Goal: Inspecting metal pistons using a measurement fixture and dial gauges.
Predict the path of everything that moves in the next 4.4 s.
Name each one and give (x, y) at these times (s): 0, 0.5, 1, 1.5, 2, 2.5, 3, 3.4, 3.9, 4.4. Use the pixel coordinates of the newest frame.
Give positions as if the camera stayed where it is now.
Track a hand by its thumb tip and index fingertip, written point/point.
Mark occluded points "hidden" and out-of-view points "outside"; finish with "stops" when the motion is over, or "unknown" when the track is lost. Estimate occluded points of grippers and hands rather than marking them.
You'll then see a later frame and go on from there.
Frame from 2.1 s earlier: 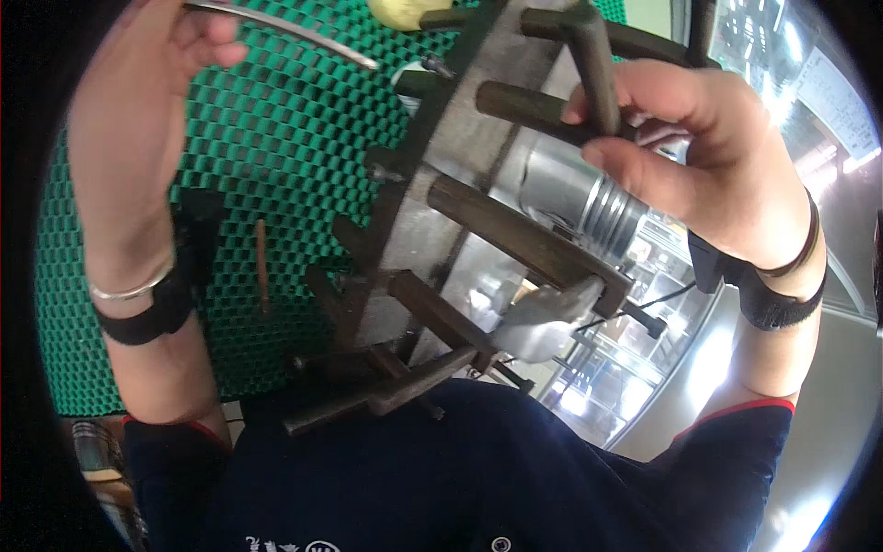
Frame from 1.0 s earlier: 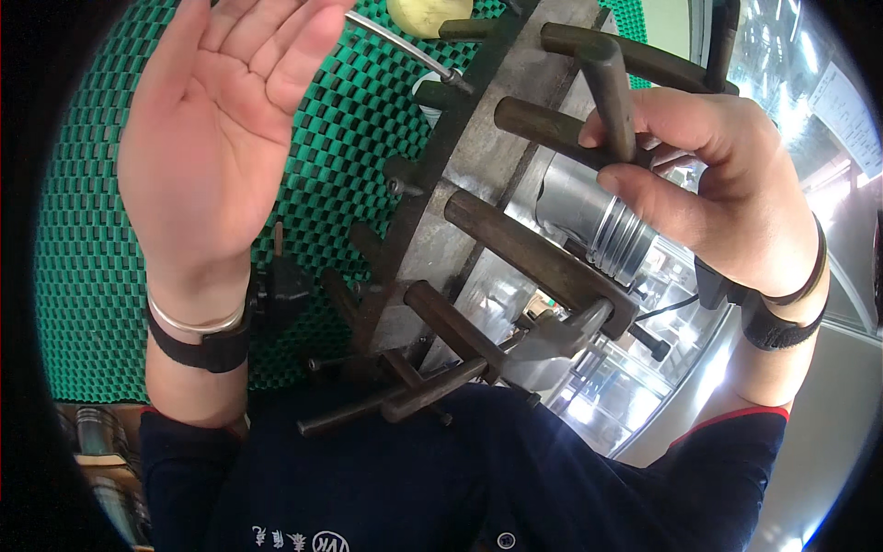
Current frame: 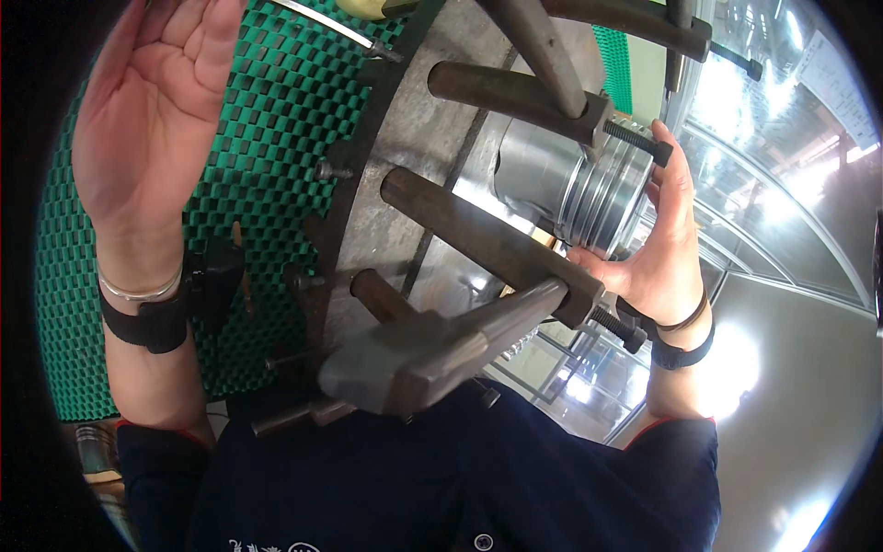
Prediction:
silver L-shaped hex key: (301, 11) (290, 9) (288, 4) (311, 12) (331, 14) (328, 15) (329, 19) (304, 13) (295, 37) (256, 189)
silver metal piston: (577, 179) (579, 180) (581, 178) (561, 195) stops
steel post with flat stop bar: (549, 105) (549, 105) (549, 105) (537, 102) (548, 96) (542, 96) (536, 98) (536, 97) (511, 90) (502, 82)
right hand: (580, 250)/(662, 124) (593, 241)/(663, 117) (580, 252)/(660, 120) (695, 112)/(649, 81) (652, 112)/(609, 72) (617, 124)/(579, 80) (569, 134)/(536, 85) (555, 130)/(523, 78) (553, 122)/(535, 86) (552, 118)/(532, 85)

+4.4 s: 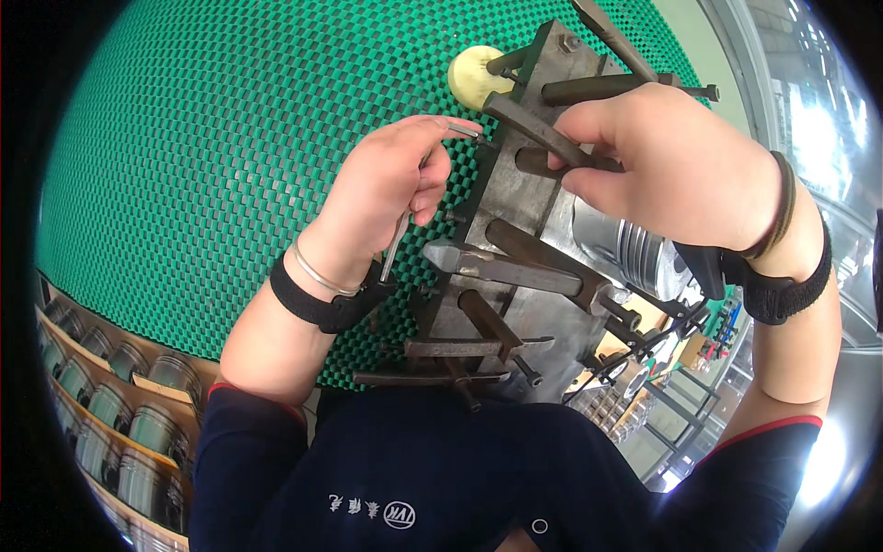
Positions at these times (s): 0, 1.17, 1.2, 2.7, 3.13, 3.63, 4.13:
silver L-shaped hex key: (404, 221) (425, 201) (426, 194) (469, 59) (478, 66) (490, 67) (440, 162)
silver metal piston: (628, 248) (628, 248) (628, 248) (672, 174) (669, 170) stops
left hand: (442, 130)/(475, 138) (458, 139)/(447, 135) (453, 150)/(443, 142) (456, 53)/(477, 58) (466, 54)/(488, 66) (490, 58)/(500, 77) (504, 54)/(503, 88)
right hand: (593, 179)/(578, 157) (590, 182)/(581, 157) (591, 182)/(582, 157) (677, 234)/(723, 131) (676, 228)/(719, 125) (713, 200)/(732, 103) (723, 168)/(727, 91)

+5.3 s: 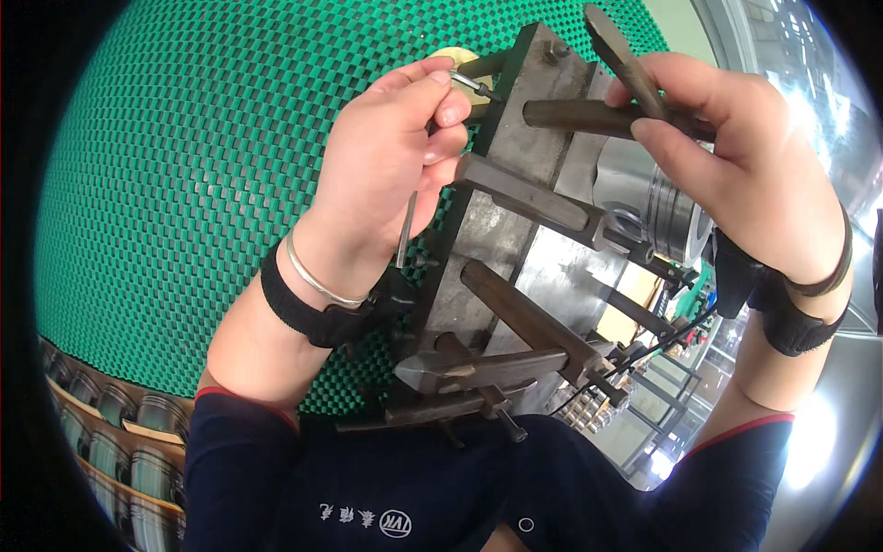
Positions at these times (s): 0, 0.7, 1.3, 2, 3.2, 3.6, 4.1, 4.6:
silver L-shaped hex key: (411, 204) (375, 80) (451, 36) (440, 92) (441, 98) (417, 82) (392, 66) (397, 55)
steel post with tapered stop bar: (635, 121) (631, 115) (623, 114) (628, 112) (617, 115) (626, 119) stops
left hand: (446, 76)/(471, 71) (407, 84)/(409, 66) (489, 90)/(476, 77) (534, 127)/(544, 90) (536, 128)/(544, 91) (467, 66)/(493, 37) (317, 38)/(344, 17) (322, 28)/(345, 6)
right hand: (666, 136)/(637, 97) (640, 140)/(618, 101) (628, 128)/(610, 96) (634, 145)/(611, 100) (634, 141)/(608, 98) (628, 144)/(608, 97) (638, 138)/(620, 103) (634, 135)/(617, 98)

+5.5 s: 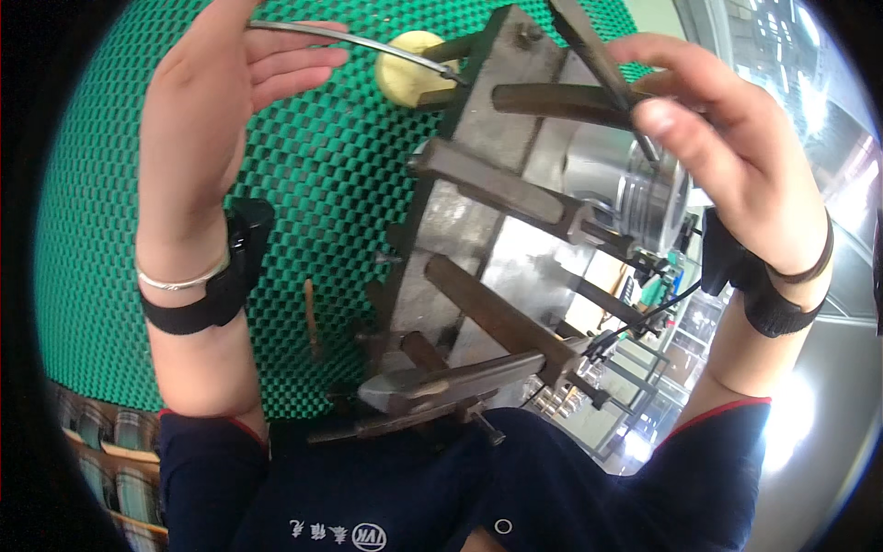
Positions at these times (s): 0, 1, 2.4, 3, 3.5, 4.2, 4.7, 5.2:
silver L-shaped hex key: (345, 37) (332, 45) (337, 166) (336, 145) (352, 91) hidden (663, 386) (603, 254)
left hand: (229, 20)/(287, 3) (233, 19)/(290, 4) (388, 46)/(412, 72) (400, 47)/(417, 83) (363, 113)/(359, 109) unknown
right hand: (639, 122)/(616, 77) (632, 242)/(678, 127) unknown

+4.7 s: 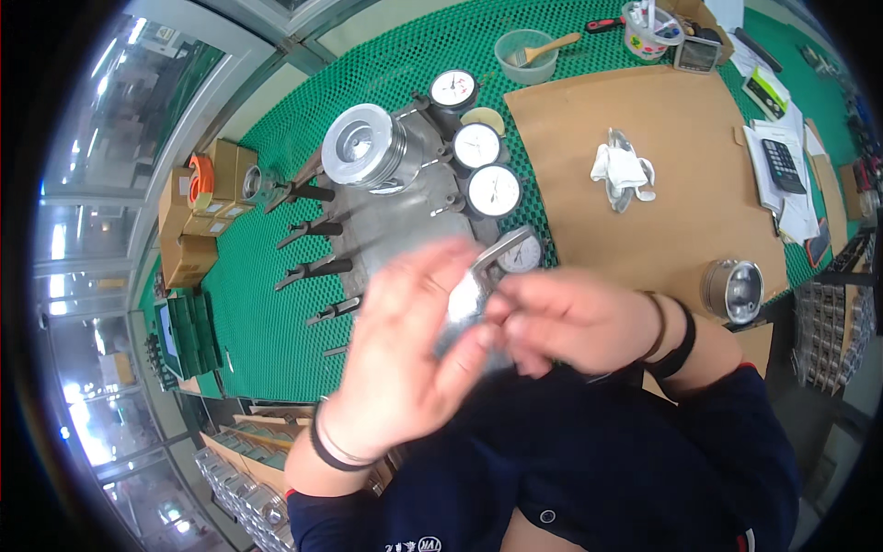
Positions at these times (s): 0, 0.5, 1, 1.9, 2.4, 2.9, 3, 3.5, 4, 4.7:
silver L-shaped hex key: (497, 251) (561, 155) (520, 150) (509, 160) (514, 168) (516, 162) (513, 165) (509, 165) (516, 160) (479, 135)
silver metal piston: (373, 149) (388, 148) (388, 140) (405, 134) stops
dial gauge with red marking: (453, 90) (453, 90) (453, 90) (447, 101) (447, 107) (441, 114) (439, 116) (435, 120) (434, 123) (422, 127)
left hand: (465, 321)/(465, 255) (367, 186)/(354, 106) (391, 166)/(362, 106) (416, 142)/(412, 115) stops
right hand: (512, 329)/(495, 328) (554, 164)/(555, 172) (513, 155)/(520, 167) (483, 122)/(485, 142) (485, 131)/(491, 153) (488, 126)/(494, 147) (487, 126)/(493, 147) (483, 133)/(493, 155) (487, 121)/(502, 143) (479, 128)/(491, 152)

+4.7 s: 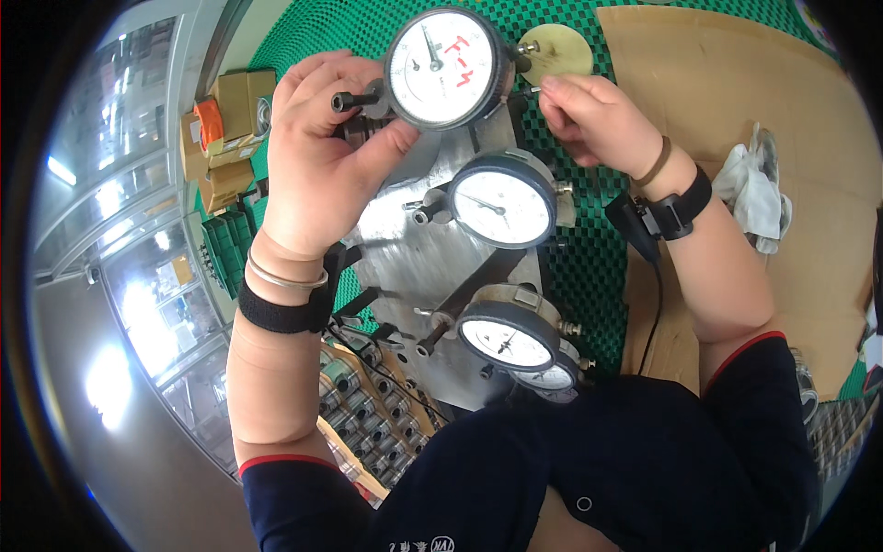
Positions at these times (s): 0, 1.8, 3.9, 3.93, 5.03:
dial gauge with red marking: (441, 68) (569, 78) (563, 66) (561, 66) (543, 86)
left hand: (404, 130)/(392, 88) (412, 155)/(375, 55) (430, 131)/(408, 86) (431, 130)/(408, 89) (389, 163)/(319, 74)
right hand: (541, 80)/(559, 120) (534, 118)/(521, 114) (537, 93)/(518, 88) (539, 93)/(520, 90) (530, 118)/(525, 124)

